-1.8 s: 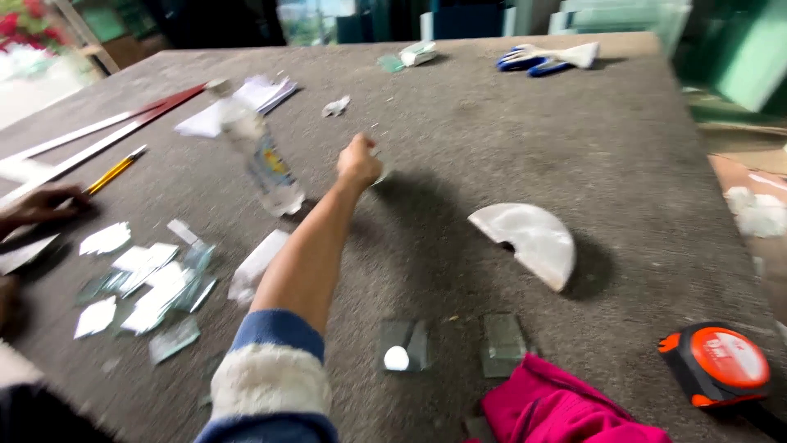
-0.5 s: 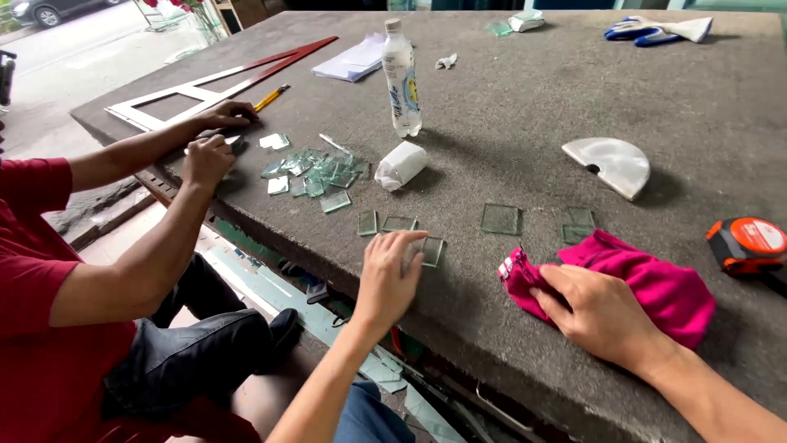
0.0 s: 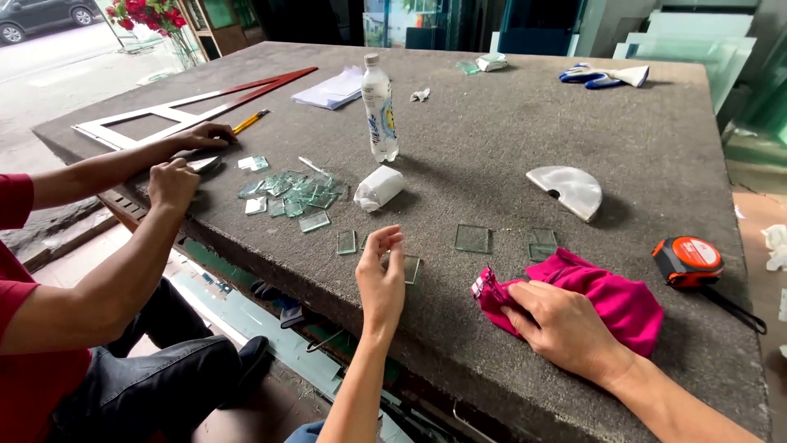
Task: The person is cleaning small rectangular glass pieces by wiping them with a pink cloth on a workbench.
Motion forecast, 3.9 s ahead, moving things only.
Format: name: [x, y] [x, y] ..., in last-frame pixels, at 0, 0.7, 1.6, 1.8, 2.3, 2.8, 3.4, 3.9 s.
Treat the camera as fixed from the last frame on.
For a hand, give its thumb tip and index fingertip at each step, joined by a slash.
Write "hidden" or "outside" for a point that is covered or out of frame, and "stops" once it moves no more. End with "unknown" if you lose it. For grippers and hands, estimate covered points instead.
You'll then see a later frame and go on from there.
small rectangular glass piece: [347, 242] [347, 242] [346, 237] [346, 233] [478, 273] [510, 290] [508, 281] [505, 296]
left hand: [397, 245]/[399, 230] [393, 250]/[399, 236] [350, 241]/[332, 223] [347, 244]/[339, 226] [488, 281]/[478, 243] [503, 296]/[499, 252] [498, 290]/[492, 251] [501, 297]/[495, 253]
right hand: [504, 311]/[523, 315] [506, 310]/[521, 311] [500, 309]/[512, 311] [500, 309]/[513, 312] [548, 261]/[534, 272] [516, 287]/[505, 275] [545, 269]/[544, 258] [508, 294]/[522, 272]

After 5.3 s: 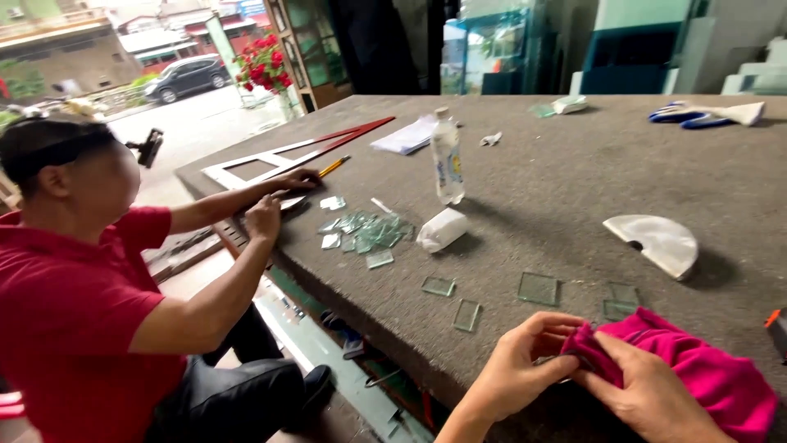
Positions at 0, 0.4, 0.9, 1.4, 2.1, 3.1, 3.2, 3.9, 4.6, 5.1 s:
pink cloth: [682, 369] [683, 373] [695, 374] [639, 344] [630, 340] [628, 331] [618, 334] [637, 340] [690, 376] [689, 376]
small rectangular glass piece: [563, 363] [565, 362] [580, 359] [589, 358] [573, 354] [578, 346] [576, 338] [571, 353] [556, 335] [548, 327]
left hand: [577, 362]/[583, 325] [580, 356]/[582, 325] [593, 359]/[578, 335] [588, 356]/[577, 339] [570, 335]/[564, 334] [576, 351]/[561, 336] [574, 346]/[558, 337] [578, 347]/[566, 341] [555, 329]/[547, 326] [542, 319]/[532, 324]
right hand: [570, 374]/[571, 343] [575, 372]/[577, 359] [595, 375]/[595, 341] [601, 366]/[608, 337] [588, 335]/[618, 357] [618, 319]/[611, 311] [597, 339]/[588, 321] [593, 364]/[615, 324] [576, 356]/[579, 353] [585, 362]/[554, 325]

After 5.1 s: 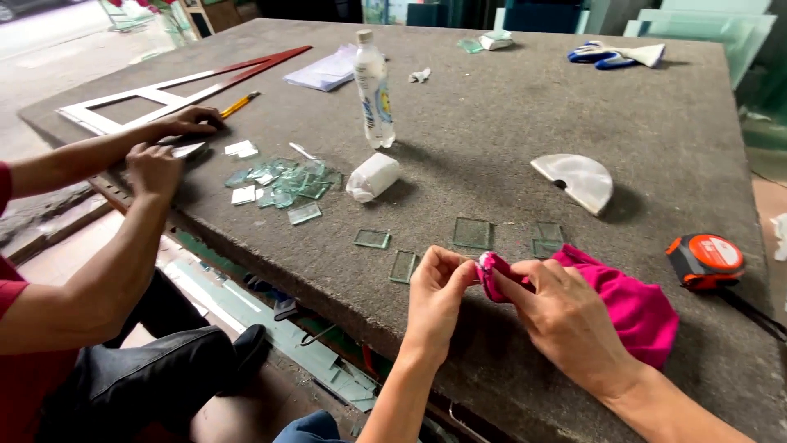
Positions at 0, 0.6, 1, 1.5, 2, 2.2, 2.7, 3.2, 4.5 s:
pink cloth: [603, 302] [598, 294] [598, 294] [599, 294] [597, 295] [591, 306] [597, 304] [586, 299] [536, 259]
small rectangular glass piece: [480, 268] [326, 239] [339, 245] stops
small rectangular glass piece: [305, 213] [305, 213] [305, 213] [305, 206] [322, 209] [485, 284] [527, 278] [508, 267] [490, 265]
left hand: [475, 261]/[465, 268] [329, 231]/[322, 231] [296, 211]/[296, 200] [301, 209]/[292, 206] [325, 208]/[313, 203] [477, 293]/[470, 256] [528, 282]/[510, 272] [509, 270]/[496, 274] [494, 262]/[479, 268]
right hand: [513, 299]/[486, 267] [515, 294]/[509, 269] [516, 295]/[508, 270] [517, 293]/[508, 270] [513, 295]/[507, 271] [523, 265]/[536, 284] [530, 273]/[526, 273] [549, 253]/[555, 265] [515, 241]/[528, 254]

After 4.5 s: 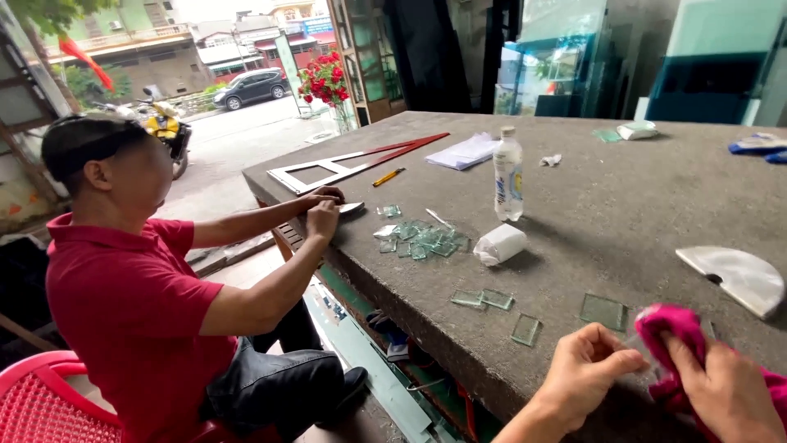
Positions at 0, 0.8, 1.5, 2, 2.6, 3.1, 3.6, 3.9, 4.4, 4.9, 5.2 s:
pink cloth: [695, 367] [781, 433] [783, 427] [783, 425] outside outside [779, 418] [764, 413] [751, 406] [744, 409] [754, 409]
small rectangular glass piece: [637, 354] [691, 373] [660, 368] [667, 364] [662, 389] [637, 389] [652, 392] [669, 398] [677, 395] [690, 408] [674, 387]
left hand: [641, 354]/[622, 356] [669, 378]/[653, 381] [661, 381]/[644, 381] [656, 368]/[642, 372] [667, 370]/[675, 347] [678, 391]/[665, 380] [666, 388]/[650, 370] [669, 389]/[656, 374] [683, 380]/[667, 382] [683, 387]/[674, 385] [673, 381]/[664, 376]
right hand: [666, 339]/[683, 360] [661, 361]/[668, 364] [668, 373]/[649, 353] [684, 360]/[661, 335] [645, 400]/[661, 390] [654, 415]/[654, 381] [662, 408]/[667, 369] [669, 406]/[679, 370] [713, 379]/[674, 354] [709, 377]/[690, 380] [686, 396]/[670, 389]

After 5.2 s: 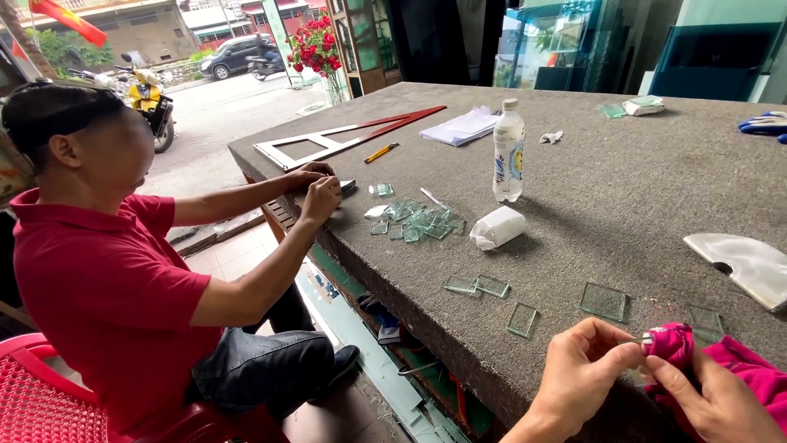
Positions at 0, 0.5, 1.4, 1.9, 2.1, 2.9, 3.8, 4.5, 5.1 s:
pink cloth: [719, 375] [755, 400] [735, 394] [742, 393] [733, 397] [733, 393] [694, 359] [737, 392] [750, 405]
small rectangular glass piece: [642, 354] [630, 341] [625, 336] [637, 345] [619, 332] [609, 331] [642, 359] [625, 336] [629, 339]
left hand: [642, 349]/[634, 344] [614, 325]/[615, 315] [608, 321]/[609, 319] [617, 328]/[612, 327] [604, 321]/[599, 321] [599, 328]/[590, 327] [632, 350]/[618, 347] [602, 333]/[599, 333] [611, 331]/[604, 329]
right hand: [655, 364]/[641, 357] [671, 316]/[649, 335] [695, 308]/[651, 320] [642, 349]/[624, 320] [660, 335]/[653, 316] [631, 337]/[646, 334] [670, 331]/[652, 322] [718, 322]/[719, 307] [687, 329]/[692, 318]

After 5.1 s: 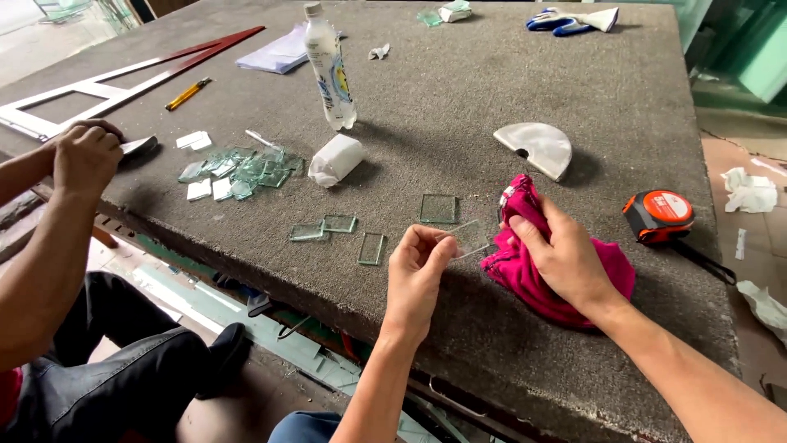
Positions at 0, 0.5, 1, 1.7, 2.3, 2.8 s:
small rectangular glass piece: [467, 241] [463, 235] [460, 234] [476, 246] [462, 258] [471, 251]
left hand: [453, 238]/[448, 239] [446, 233]/[442, 235] [444, 235]/[441, 233] [466, 243]/[462, 242] [453, 244]/[446, 247] [459, 253]/[449, 255]
right hand: [508, 218]/[510, 207] [515, 216]/[503, 202] [545, 236]/[548, 222] [474, 247]/[464, 223] [472, 248]/[473, 238] [476, 237]/[486, 224]

